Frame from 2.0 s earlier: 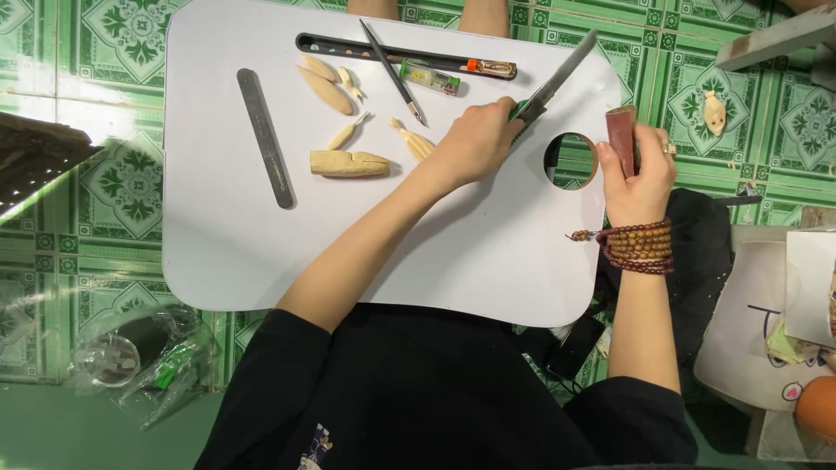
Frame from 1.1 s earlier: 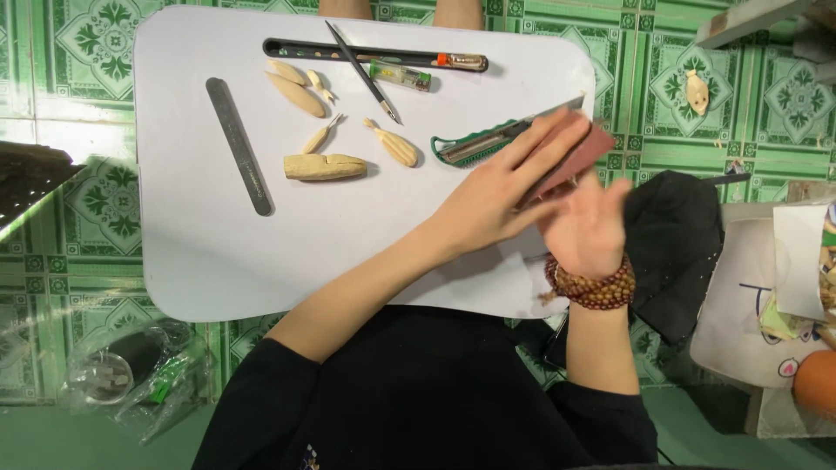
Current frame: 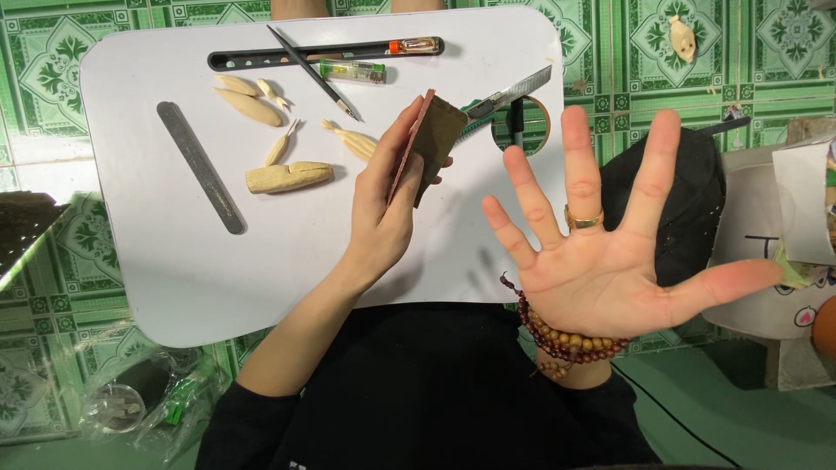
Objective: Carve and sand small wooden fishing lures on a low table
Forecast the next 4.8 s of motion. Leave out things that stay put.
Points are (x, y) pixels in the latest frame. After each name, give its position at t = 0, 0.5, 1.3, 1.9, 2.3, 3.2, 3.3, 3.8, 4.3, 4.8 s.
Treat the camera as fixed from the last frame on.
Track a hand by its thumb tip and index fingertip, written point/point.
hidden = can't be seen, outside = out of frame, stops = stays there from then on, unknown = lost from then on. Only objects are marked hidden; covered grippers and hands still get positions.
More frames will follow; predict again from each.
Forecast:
green utility knife: (486, 108) (486, 108) (482, 106) (492, 107) (492, 111) (493, 112) (493, 112) (495, 110) (492, 111) (494, 86)
folded red-brown sandpaper: (431, 141) (431, 139) (549, 92) (526, 81) (531, 64) (529, 62) (524, 79) (533, 53) (528, 71) (594, 38)
left hand: (416, 159)/(421, 102) (414, 160)/(411, 103) (475, 133)/(493, 99) (486, 137)/(502, 100) (488, 137)/(497, 103) (488, 139)/(499, 101) (494, 135)/(499, 104) (486, 141)/(497, 104) (491, 143)/(500, 98) (495, 122)/(500, 60)
right hand: (773, 273)/(667, 123) (763, 291)/(666, 129) (534, 113)/(526, 91) (519, 100)/(505, 76) (516, 86)/(515, 52) (516, 78)/(519, 56) (519, 97)/(511, 66) (520, 71)/(524, 42) (518, 89)/(519, 68) (573, 59)/(566, 48)

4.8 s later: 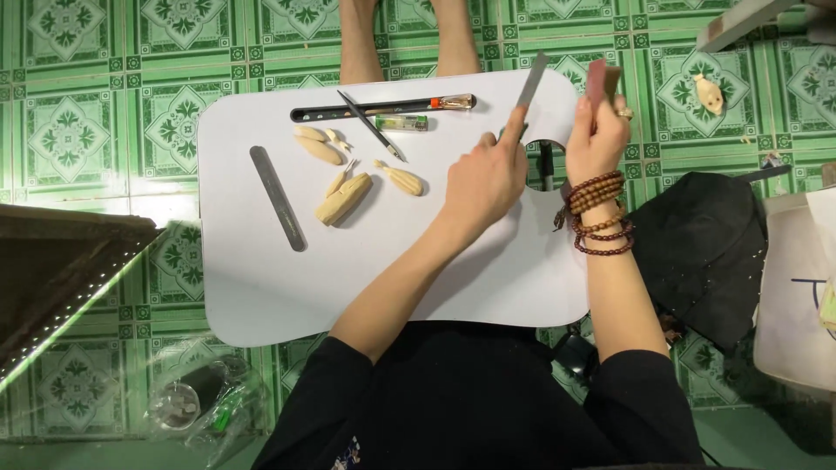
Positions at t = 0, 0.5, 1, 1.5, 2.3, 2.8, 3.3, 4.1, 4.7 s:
green utility knife: (515, 125) (485, 157) stops
folded red-brown sandpaper: (602, 86) (573, 94) (505, 133) (511, 104) (508, 110) (505, 122) (504, 127) (505, 120) (501, 127)
left hand: (516, 154)/(520, 105) (484, 195)/(489, 150) (485, 188)/(489, 155) (484, 183)/(490, 148) stops
right hand: (584, 103)/(579, 95) (555, 110)/(552, 99) (501, 155)/(488, 137) (502, 120)/(505, 105) (498, 125)/(504, 127) (512, 140)/(491, 118) (508, 148)/(490, 129) (508, 136)/(494, 114) (502, 142)/(490, 122)

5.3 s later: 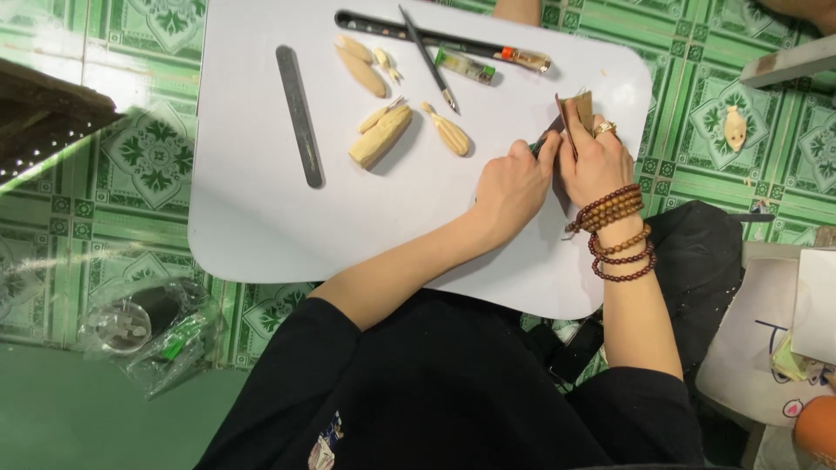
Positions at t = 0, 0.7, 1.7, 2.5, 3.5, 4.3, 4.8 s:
right hand: (564, 137)/(564, 103) (573, 119)/(574, 89) (584, 128)/(571, 102) (571, 141)/(557, 116) (574, 119)/(576, 89) (564, 130)/(570, 103) (571, 119)/(575, 93)

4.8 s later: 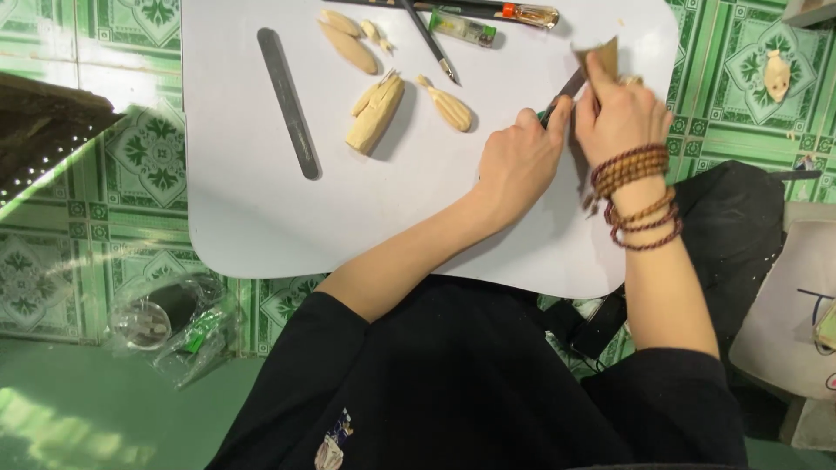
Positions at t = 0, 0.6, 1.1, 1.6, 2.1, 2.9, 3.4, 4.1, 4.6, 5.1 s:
folded red-brown sandpaper: (598, 63) (597, 65) (604, 54) (601, 66) (601, 50) (598, 62) (597, 68) (602, 68) (601, 70) (584, 79)
right hand: (584, 84)/(588, 53) (580, 88)/(588, 58) (598, 76)/(593, 38) (590, 95)/(594, 54) (589, 79)/(594, 44) (589, 92)/(589, 52) (584, 98)/(589, 62) (590, 97)/(591, 63) (593, 97)/(594, 65) (576, 111)/(577, 72)

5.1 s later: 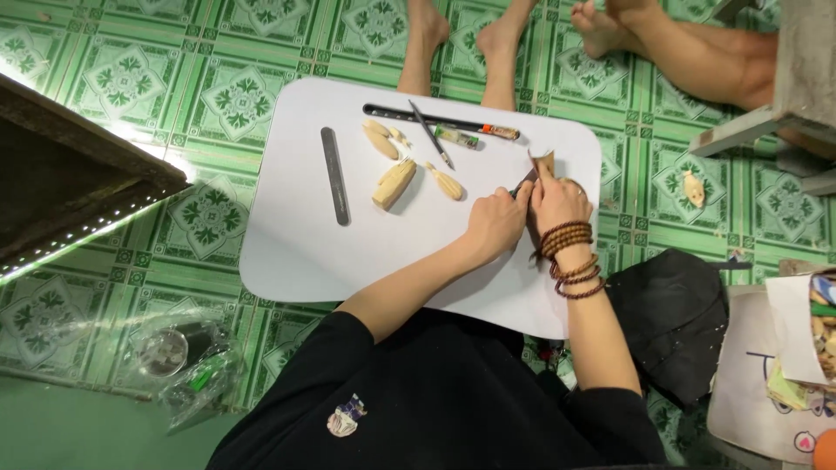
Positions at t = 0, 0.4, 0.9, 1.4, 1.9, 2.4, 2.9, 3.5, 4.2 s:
green utility knife: (516, 192) (518, 189) (520, 190) (518, 191) (520, 191) (520, 190) (522, 191) (532, 179) (524, 189)
folded red-brown sandpaper: (542, 164) (544, 166) (553, 153) (546, 168) (547, 163) (550, 158) (561, 154) (603, 169) (552, 180)
left hand: (512, 208)/(526, 184) (513, 209)/(528, 185) (511, 210)/(527, 186) (514, 212)/(528, 186) (512, 210)/(527, 186) (510, 211)/(527, 184) (511, 212)/(527, 187) (511, 198)/(527, 175) (514, 227)/(530, 185)
right hand: (538, 184)/(538, 161) (540, 183)/(540, 162) (549, 168)/(546, 148) (541, 188)/(544, 163) (544, 175)/(542, 156) (547, 171)/(544, 155) (560, 168)/(552, 157) (592, 183)/(592, 166) (537, 199)/(542, 198)

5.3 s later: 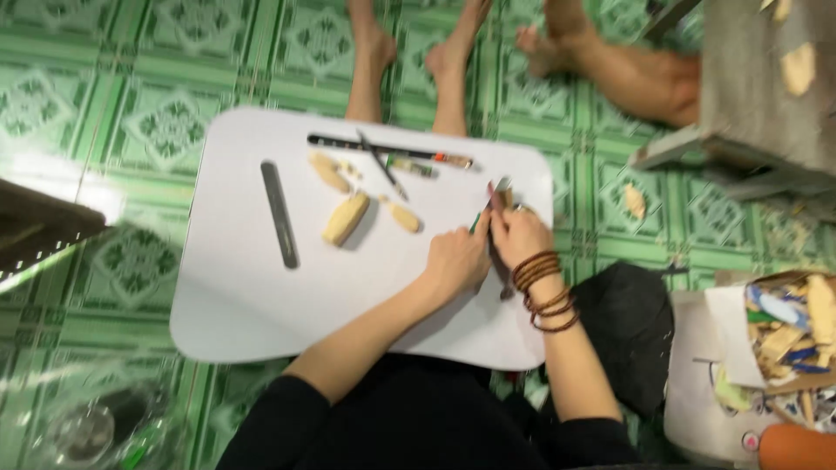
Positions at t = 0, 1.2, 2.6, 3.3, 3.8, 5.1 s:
folded red-brown sandpaper: (500, 197) (501, 194) (512, 182) (505, 197) (505, 191) (537, 193)
left hand: (480, 255)/(483, 212) (476, 257)/(482, 214) (474, 257)/(485, 213) (478, 258)/(483, 214) (475, 253)/(483, 212) (461, 228)/(475, 210)
right hand: (490, 215)/(503, 230) (487, 205)/(499, 230) (500, 188)/(508, 219) (491, 207)/(502, 230) (492, 197)/(500, 229) (527, 205)/(530, 235)

